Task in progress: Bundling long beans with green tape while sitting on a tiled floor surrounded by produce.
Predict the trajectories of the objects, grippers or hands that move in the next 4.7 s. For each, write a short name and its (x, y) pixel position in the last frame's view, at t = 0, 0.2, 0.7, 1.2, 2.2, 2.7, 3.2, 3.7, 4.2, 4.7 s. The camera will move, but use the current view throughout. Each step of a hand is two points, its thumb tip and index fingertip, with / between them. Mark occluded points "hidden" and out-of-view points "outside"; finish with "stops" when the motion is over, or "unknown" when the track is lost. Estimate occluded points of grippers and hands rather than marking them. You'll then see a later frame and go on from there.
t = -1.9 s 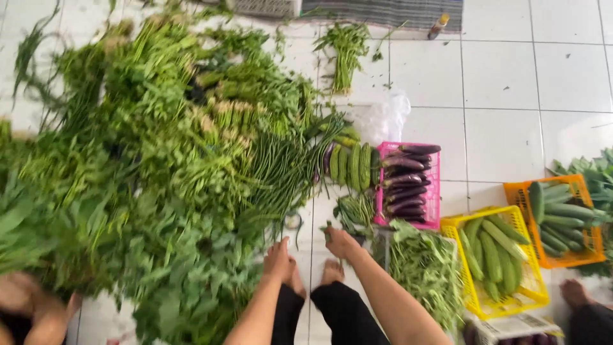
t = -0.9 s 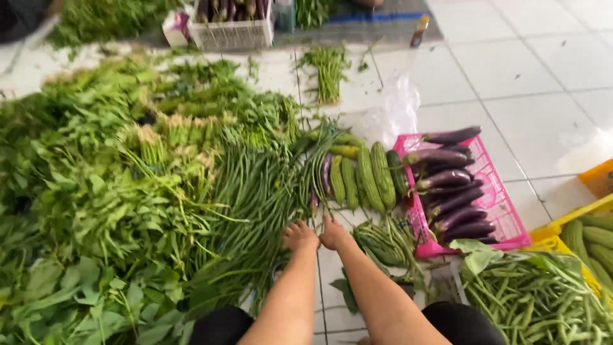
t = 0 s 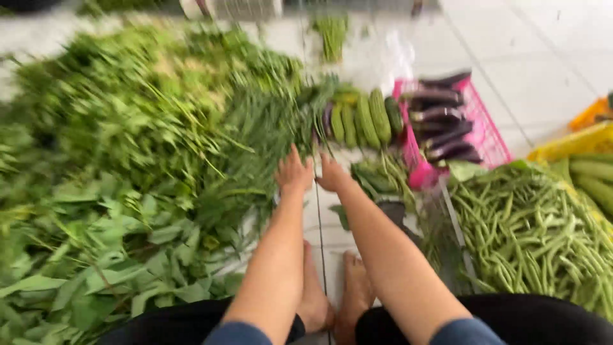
small bundle of short green beans: (385, 174) (385, 174) (385, 174) (385, 174) (385, 174) (385, 174) (385, 174) (323, 59) (330, 61) (327, 67)
left hand: (309, 153)/(295, 142) (289, 146)/(277, 136) (269, 105)/(256, 77) (273, 117)/(268, 91) (246, 114)/(239, 97) (252, 110)/(249, 94) (251, 113)/(250, 99) (254, 115)/(256, 104) stops
right hand: (316, 173)/(324, 149) (300, 164)/(307, 144) (284, 119)/(286, 99) (279, 105)/(280, 84) (282, 103)/(281, 90) (310, 133)/(311, 128) (321, 109)/(325, 109) (313, 97)/(330, 65) (331, 81)/(335, 71) (329, 80)/(337, 73)

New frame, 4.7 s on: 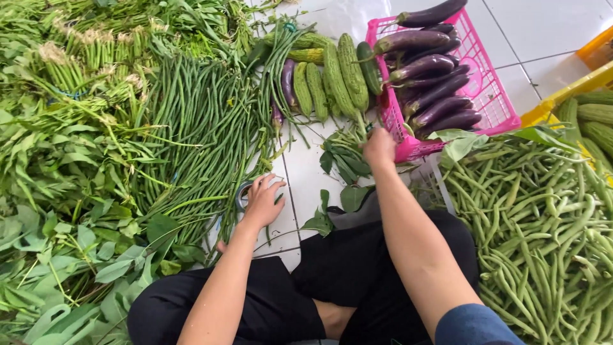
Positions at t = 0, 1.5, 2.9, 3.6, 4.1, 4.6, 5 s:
long green bean: hidden hidden hidden hidden (185, 136) (306, 180) (336, 189)
left hand: (283, 198)/(284, 185) (287, 199)/(290, 189) (263, 194)/(256, 177) (249, 187)/(235, 183) (178, 165)/(178, 164) (305, 197)/(306, 187) (315, 217)/(316, 211)
right hand: (361, 148)/(369, 140) (366, 139)/(363, 132) (341, 156)/(348, 138) (331, 176)/(326, 156) (330, 167)/(324, 153) (301, 171)/(299, 167) (375, 99)/(366, 104)

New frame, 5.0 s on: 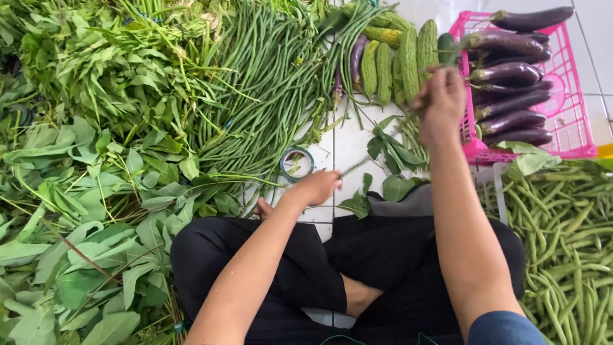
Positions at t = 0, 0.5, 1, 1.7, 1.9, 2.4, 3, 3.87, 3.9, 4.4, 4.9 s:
long green bean: (369, 158) (428, 206) (412, 249) (380, 214) (343, 212) (345, 210) (342, 213) (337, 208) (336, 207) (341, 206) (326, 209)
left hand: (339, 182)/(339, 178) (424, 298)/(415, 278) (412, 332)/(398, 310) (346, 255)/(340, 252) (329, 246)/(329, 247) (338, 242)/(331, 239) (332, 220)/(329, 205) (326, 211)/(335, 194) (325, 210)/(336, 194) (298, 169)/(301, 153) (322, 203)/(321, 199)
right hand: (442, 68)/(430, 72) (430, 78)/(421, 72) (393, 70)/(394, 58) (355, 113)/(347, 106) (341, 128)/(340, 119) (342, 163)/(342, 137) (336, 175)/(337, 152) (374, 207)/(370, 199) (371, 202)/(368, 195) (335, 171)/(331, 159) (321, 170)/(322, 163)

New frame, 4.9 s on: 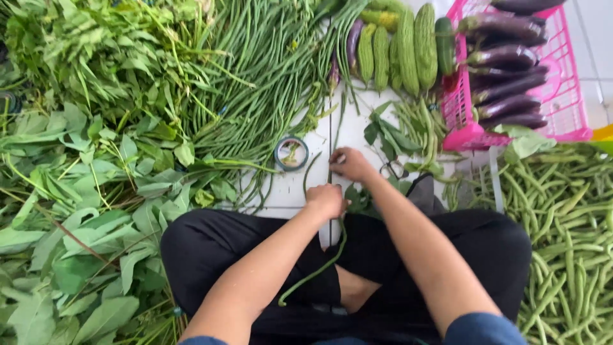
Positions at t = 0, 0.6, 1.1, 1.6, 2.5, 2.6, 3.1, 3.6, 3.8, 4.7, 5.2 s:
long green bean: (339, 209) (340, 218) (343, 210) (346, 211) (346, 211) (346, 211) (346, 211) (346, 211) (346, 211) (352, 207) (355, 205)
long green bean: hidden hidden hidden (279, 85) (320, 103) (327, 106) (383, 132) (386, 191) (382, 189) (381, 178) (382, 182)
left hand: (335, 203)/(333, 199) (339, 219)/(337, 213) (298, 157)/(293, 150) (282, 124)/(274, 115) (328, 153)/(318, 129) (339, 155)/(328, 127) (400, 207)/(409, 214) (393, 236)/(386, 246) (392, 234)/(380, 235) (372, 228)/(360, 227) (367, 225)/(360, 226)
right hand: (332, 169)/(333, 162) (337, 162)/(338, 157) (339, 156)/(339, 153) (289, 96)/(297, 93) outside outside (384, 79)/(365, 58) (361, 134)/(363, 140) (350, 142)/(356, 142) (352, 128)/(360, 117) (353, 140)/(351, 127)

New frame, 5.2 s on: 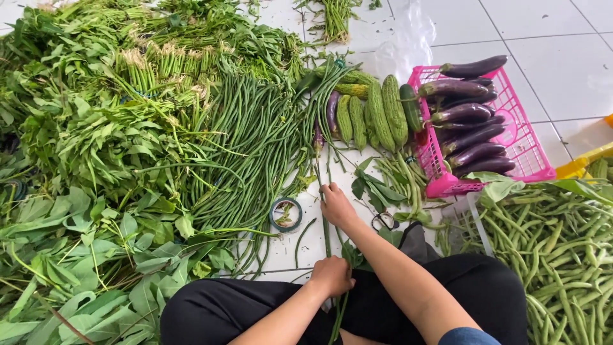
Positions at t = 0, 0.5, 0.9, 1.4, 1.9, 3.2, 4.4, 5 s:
long green bean: (330, 264) (338, 260) (338, 275) stops
long green bean: (340, 240) (338, 241) (340, 259) stops
long green bean: hidden hidden hidden hidden hidden (270, 160) (371, 136) (400, 268)
left hand: (348, 283)/(342, 285) (338, 267)/(333, 246) (329, 263)/(325, 247) (274, 206)/(269, 195) (275, 201)/(262, 198) (256, 193)/(252, 191) (338, 194)/(338, 195) (397, 344)/outside
right hand: (325, 202)/(322, 191) (328, 203)/(327, 191) (322, 199)/(320, 190) (283, 186)/(278, 173) (264, 179)/(258, 168) (267, 145)/(271, 147) (384, 100)/(386, 97) (378, 162)/(380, 160)

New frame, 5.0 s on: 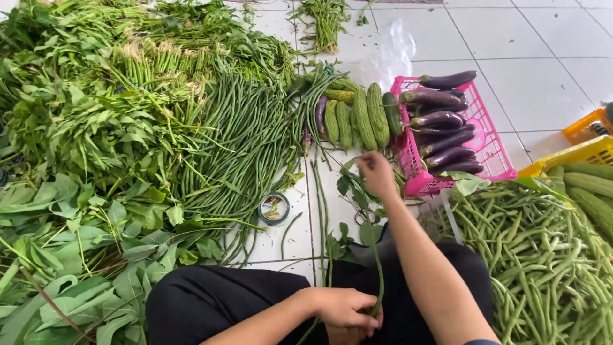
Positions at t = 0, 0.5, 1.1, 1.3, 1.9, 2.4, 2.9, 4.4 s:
long green bean: (377, 259) (359, 264) (340, 271) (340, 275) (344, 272) (337, 280) stops
long green bean: hidden hidden hidden hidden hidden hidden (236, 206) (340, 267)
left hand: (371, 325)/(369, 326) (307, 303)/(302, 288) (289, 260)/(291, 261) (292, 256)/(293, 258) (318, 261)/(313, 236) (269, 220)/(265, 210) (241, 208)/(240, 211) (331, 324)/(319, 332)
right hand: (360, 163)/(361, 162) (330, 209)/(333, 193) (325, 228)/(330, 219) (322, 217)/(325, 213) (312, 217)/(323, 197) (313, 217)/(318, 193) (319, 211)/(321, 191) (319, 183)/(319, 197)

